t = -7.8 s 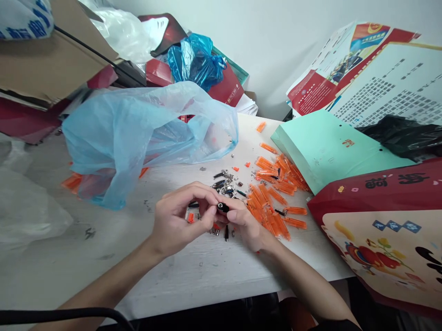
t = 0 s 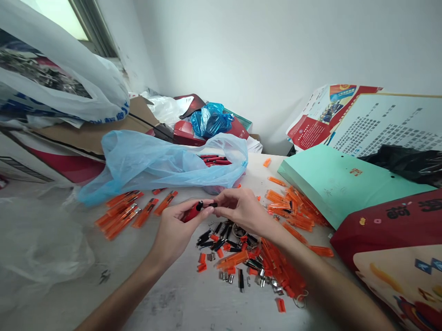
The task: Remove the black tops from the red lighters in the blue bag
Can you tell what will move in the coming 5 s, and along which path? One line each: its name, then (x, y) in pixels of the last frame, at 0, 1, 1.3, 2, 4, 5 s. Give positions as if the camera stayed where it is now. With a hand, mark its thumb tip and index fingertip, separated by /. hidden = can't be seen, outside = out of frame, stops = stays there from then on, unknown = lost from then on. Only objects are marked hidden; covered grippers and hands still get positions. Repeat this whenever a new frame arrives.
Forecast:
light blue plastic bag: (168, 164) (168, 164) (168, 164) (168, 164) (161, 170) (165, 178)
red lighter with black top: (192, 212) (185, 211) (180, 208) (179, 206) (186, 208) (178, 205)
slim black lighter part: (213, 204) (209, 204) hidden hidden hidden (200, 195)
left hand: (214, 207)/(212, 203) (204, 202)/(205, 205) (202, 200)/(198, 206) (188, 200)/(183, 197) (208, 200)/(204, 200) (206, 197)/(205, 194)
right hand: (210, 212)/(212, 211) (205, 213)/(207, 213) (197, 208)/(200, 210) (193, 154)/(196, 151) (212, 159)/(205, 154) (234, 197)/(226, 156)

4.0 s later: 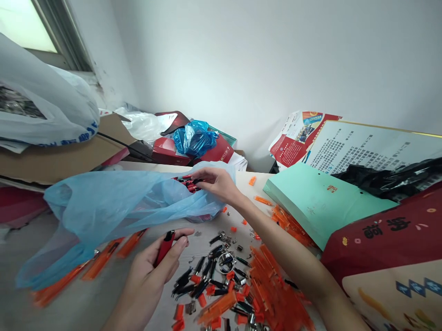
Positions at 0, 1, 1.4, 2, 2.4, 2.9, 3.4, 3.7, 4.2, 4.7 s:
light blue plastic bag: (135, 204) (139, 214) (149, 205) (190, 211) (212, 229) (214, 257) (198, 248) (193, 247) (190, 248) (190, 250)
red lighter with black top: (164, 249) (153, 252) (197, 191) (179, 227) (191, 262) (194, 239) (197, 222) (190, 223) (184, 226) (183, 227)
left hand: (192, 237)/(187, 235) (189, 237)/(188, 231) (210, 193)/(207, 185) (193, 229)/(193, 222) (191, 292)/(194, 288) unknown
right hand: (197, 184)/(190, 178) (221, 225)/(213, 180) (218, 189)/(211, 183) (240, 212)/(244, 190) (263, 199)/(274, 187) (263, 200)/(259, 188) (225, 229)/(207, 216) (215, 233)/(208, 215) (208, 235)/(197, 224) (207, 236)/(198, 227)

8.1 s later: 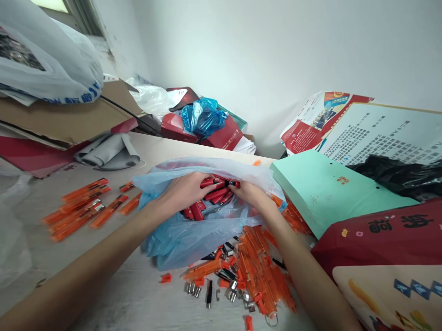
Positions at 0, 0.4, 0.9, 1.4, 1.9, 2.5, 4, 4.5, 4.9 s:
red lighter with black top: (207, 182) (183, 201) (175, 213) (166, 228) (166, 231) (174, 212) (170, 215) stops
red lighter with black top: (234, 184) (237, 181) (240, 185) (228, 201) (224, 195) (225, 199) (210, 209) stops
slim black lighter part: hidden hidden (217, 195) (196, 213) (195, 212) (182, 210) (178, 220) hidden hidden
left hand: (217, 184)/(216, 183) (190, 202)/(184, 215) (179, 214)/(181, 223) (192, 216)/(194, 215) (193, 218)/(195, 218) (173, 218)/(183, 226) (170, 220)/(179, 223) (168, 219)/(176, 225) (170, 222)/(181, 225)
right hand: (232, 185)/(229, 182) (230, 183)/(231, 192) (223, 190)/(221, 195) (199, 220)/(197, 214) (191, 222)/(195, 210) (180, 215)/(188, 205) (171, 223)/(178, 208) (173, 227)/(173, 215) (171, 227)/(174, 213)

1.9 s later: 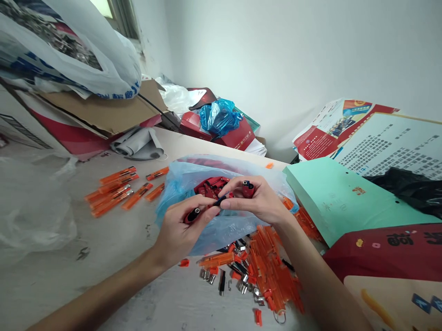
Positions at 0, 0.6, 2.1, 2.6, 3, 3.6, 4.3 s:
red lighter with black top: (192, 216) (199, 200) (197, 202) (195, 202) (197, 204) (198, 207) (197, 208)
red lighter with black top: (247, 188) (252, 192) (235, 200) (233, 203) (234, 202) (235, 209) (232, 212)
slim black lighter part: (219, 201) (213, 196) (207, 206) hidden hidden hidden hidden
left hand: (215, 207)/(217, 208) (199, 204)/(206, 214) (197, 206)/(203, 211) (197, 205)/(201, 212) (197, 208)/(205, 212) (199, 213)/(208, 209) (199, 212)/(209, 208)
right hand: (219, 209)/(220, 200) (213, 201)/(217, 193) (203, 207)/(206, 196) (203, 212)/(203, 201) (202, 211)/(204, 199) (205, 208)/(208, 211) (205, 208)/(210, 210)

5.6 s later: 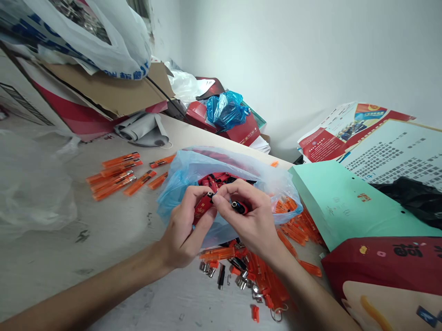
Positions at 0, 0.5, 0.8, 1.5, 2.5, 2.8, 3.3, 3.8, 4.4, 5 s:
light blue plastic bag: (222, 186) (222, 186) (227, 200) (252, 178) (227, 186) stops
red lighter with black top: (204, 204) (194, 182) (170, 182) (185, 189) (206, 201) (209, 209) (207, 211) (206, 214) (199, 217) (195, 221)
red lighter with black top: (240, 207) (256, 185) (256, 180) (314, 156) (241, 204) (239, 211) (238, 217) (237, 232) (264, 249) (261, 244)
slim black lighter part: hidden hidden hidden hidden hidden hidden (213, 206) (217, 211) (224, 220) (226, 217)
left hand: (211, 208)/(214, 200) (200, 181)/(201, 194) (181, 163)/(173, 187) (193, 191)/(179, 205) (210, 201)/(208, 218) (210, 213)/(212, 223) (209, 214)/(213, 223) (214, 220)/(222, 213) (208, 220)/(212, 218) (205, 222)/(207, 221)
right hand: (214, 200)/(216, 203) (232, 178)/(235, 186) (248, 176)/(247, 180) (306, 146)/(301, 121) (213, 203)/(214, 203) (215, 210)/(215, 209) (213, 213)/(213, 214) (209, 223)/(207, 219) (225, 231)/(227, 221) (229, 225)/(232, 216)

